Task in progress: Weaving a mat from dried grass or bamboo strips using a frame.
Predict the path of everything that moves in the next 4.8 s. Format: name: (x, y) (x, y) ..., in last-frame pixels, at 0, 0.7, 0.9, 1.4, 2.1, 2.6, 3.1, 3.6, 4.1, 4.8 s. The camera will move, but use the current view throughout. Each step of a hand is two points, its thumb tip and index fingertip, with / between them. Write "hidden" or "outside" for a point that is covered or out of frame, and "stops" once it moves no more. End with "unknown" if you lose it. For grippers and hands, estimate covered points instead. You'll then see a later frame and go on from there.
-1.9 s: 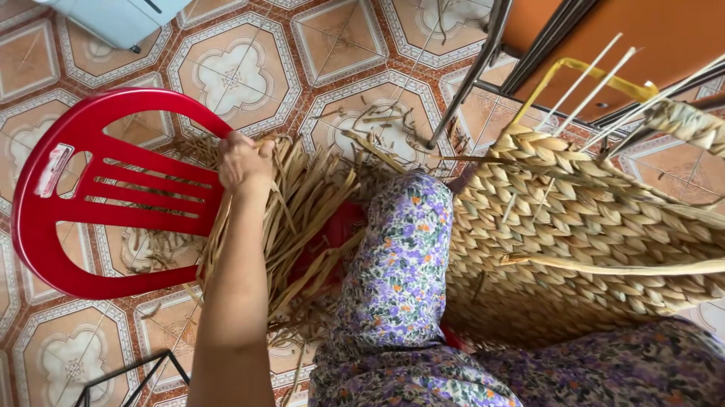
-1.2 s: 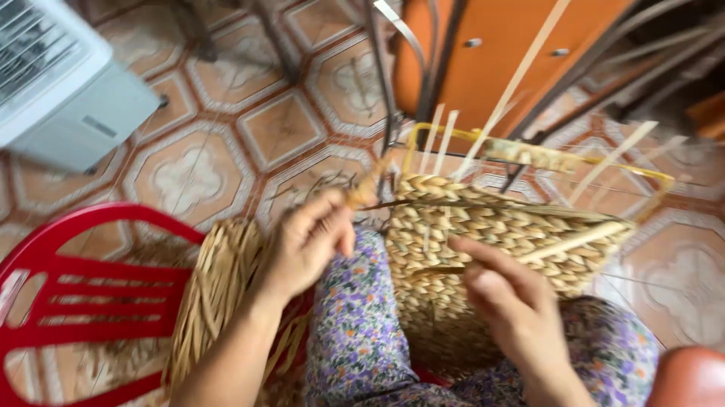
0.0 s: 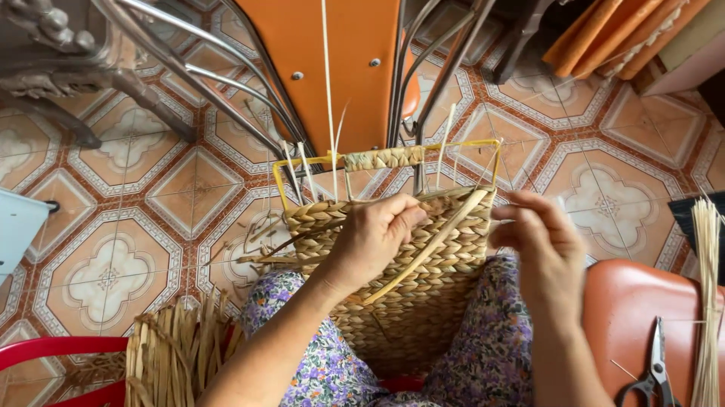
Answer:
black-handled scissors: (657, 369) (657, 369) (657, 369) (657, 369) (667, 361) (518, 317) (557, 317) (647, 330) (672, 365) (672, 365)
dried grass strip: (312, 259) (415, 194) (403, 198) (411, 191) (427, 195) (352, 270) (361, 269) (336, 260) (344, 248) (361, 242)
left hand: (425, 216)/(419, 220) (408, 204)/(413, 189) (400, 208)/(413, 184) (405, 202)/(416, 180) (413, 209)/(422, 179) (466, 243)/(462, 219) (492, 255)/(494, 248) (473, 227)/(476, 225) (461, 200)/(459, 195) (478, 189)/(471, 190)
right hand: (521, 220)/(510, 204) (635, 392)/(671, 387) (635, 405)/(661, 384) outside (656, 393)/(656, 371) (495, 348)/(504, 290) (519, 348)/(512, 293) (609, 344)/(622, 321) (623, 306)/(630, 291) (496, 200)/(501, 198)

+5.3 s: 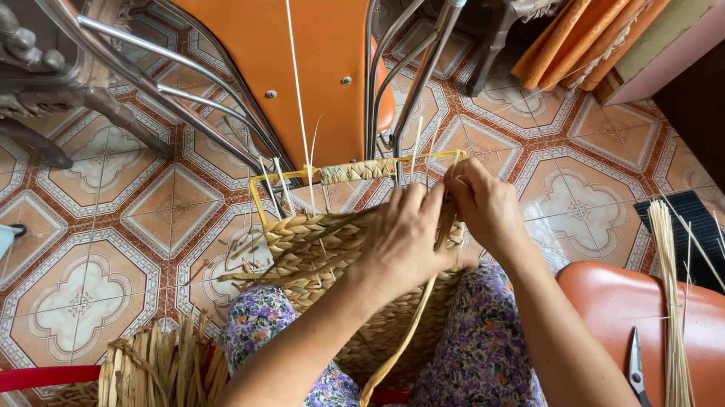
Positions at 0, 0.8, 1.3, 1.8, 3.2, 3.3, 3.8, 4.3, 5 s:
dried grass strip: (334, 262) (318, 246) (314, 255) (312, 262) hidden hidden hidden hidden hidden
left hand: (433, 214)/(429, 205) (420, 200)/(417, 197) (428, 209)/(429, 178) (415, 224)/(397, 207) (397, 200)/(402, 205) (378, 211)/(402, 216) (389, 220)/(374, 192) (400, 240)/(402, 207) (391, 229)/(384, 205)
right hand: (455, 181)/(459, 179) (441, 190)/(444, 184) (435, 186)/(429, 180) (430, 187)/(436, 181) (425, 190)/(422, 184) (421, 192)/(416, 185) (416, 199)/(418, 192) (425, 193)/(432, 183) (409, 191)/(415, 179)

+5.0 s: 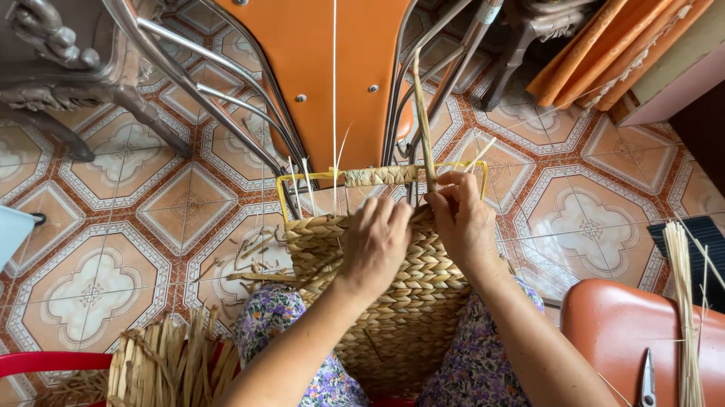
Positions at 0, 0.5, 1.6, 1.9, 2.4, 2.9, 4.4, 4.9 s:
left hand: (410, 232)/(405, 207) (397, 192)/(402, 188) (399, 200)/(396, 198) (370, 208)/(368, 199) (423, 219)/(406, 190) (412, 219)/(406, 200) (407, 210)/(410, 205) (414, 211)/(410, 204)
right hand: (430, 195)/(437, 183) (427, 190)/(425, 186) (490, 178)/(490, 177) (483, 181)/(483, 179) (431, 203)/(429, 196) (457, 186)/(450, 183) (424, 179)/(428, 190) (426, 186)/(425, 178)

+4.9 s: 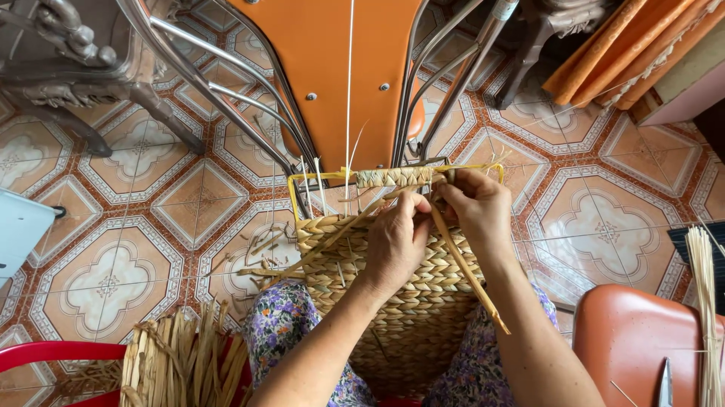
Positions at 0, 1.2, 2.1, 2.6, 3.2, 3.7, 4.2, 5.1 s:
left hand: (427, 216)/(424, 209) (427, 206)/(418, 202) (447, 202)/(445, 198) (446, 196)/(445, 197) (452, 201)/(451, 196) (464, 216)/(469, 214) (450, 200)/(449, 193) (465, 204)/(471, 203)
right hand: (440, 191)/(439, 183) (527, 239)/(518, 229) (497, 255)/(484, 238) (461, 224)/(460, 214) (491, 230)/(505, 217) (520, 229)/(508, 211) (476, 204)/(473, 194) (561, 216)/(589, 184)

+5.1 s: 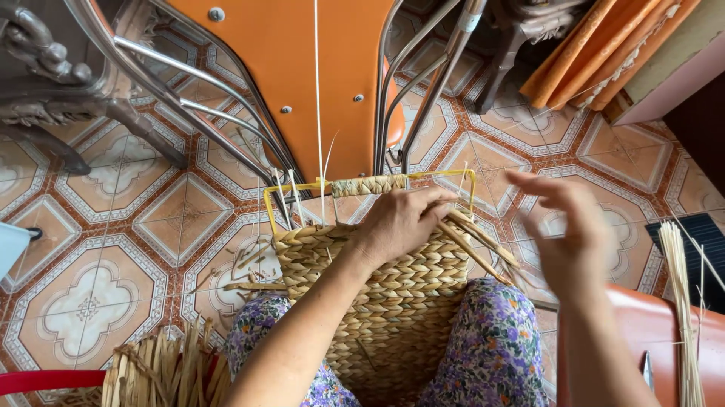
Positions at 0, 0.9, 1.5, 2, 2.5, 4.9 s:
woven grass mat on yellow frame: (374, 283) (375, 282) (374, 280) (377, 278) (389, 286) hidden
left hand: (439, 203)/(445, 202) (448, 200)/(447, 196) (449, 196)/(448, 197) (449, 194)/(456, 192) (250, 255)/(254, 247) (176, 297)/(182, 299)
right hand: (526, 211)/(549, 179) (493, 228)/(489, 215) (457, 216)/(457, 205) (485, 213)/(493, 208) (481, 225)/(486, 220) unknown

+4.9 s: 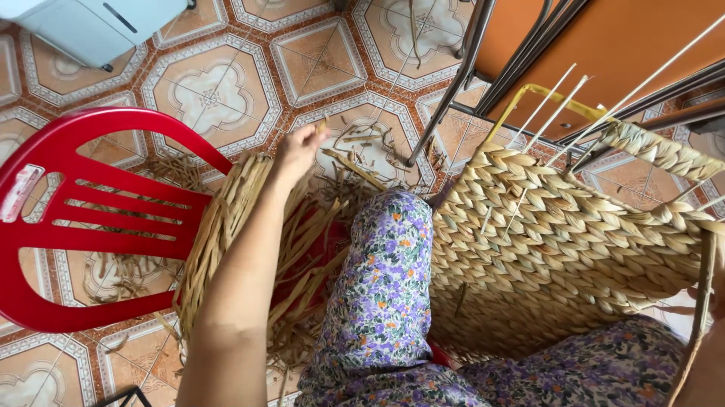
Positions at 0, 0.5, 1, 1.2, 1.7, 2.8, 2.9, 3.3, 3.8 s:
woven grass mat on yellow frame: hidden (549, 269) (549, 269) (547, 263) (550, 257) (550, 267) (544, 267) (543, 261) (525, 254)
dried grass strip: (317, 129) (451, 221) outside outside outside outside outside outside outside
left hand: (323, 138)/(323, 143) (626, 228)/(632, 231) (691, 304)/(692, 293) outside outside outside outside outside outside/(708, 254)

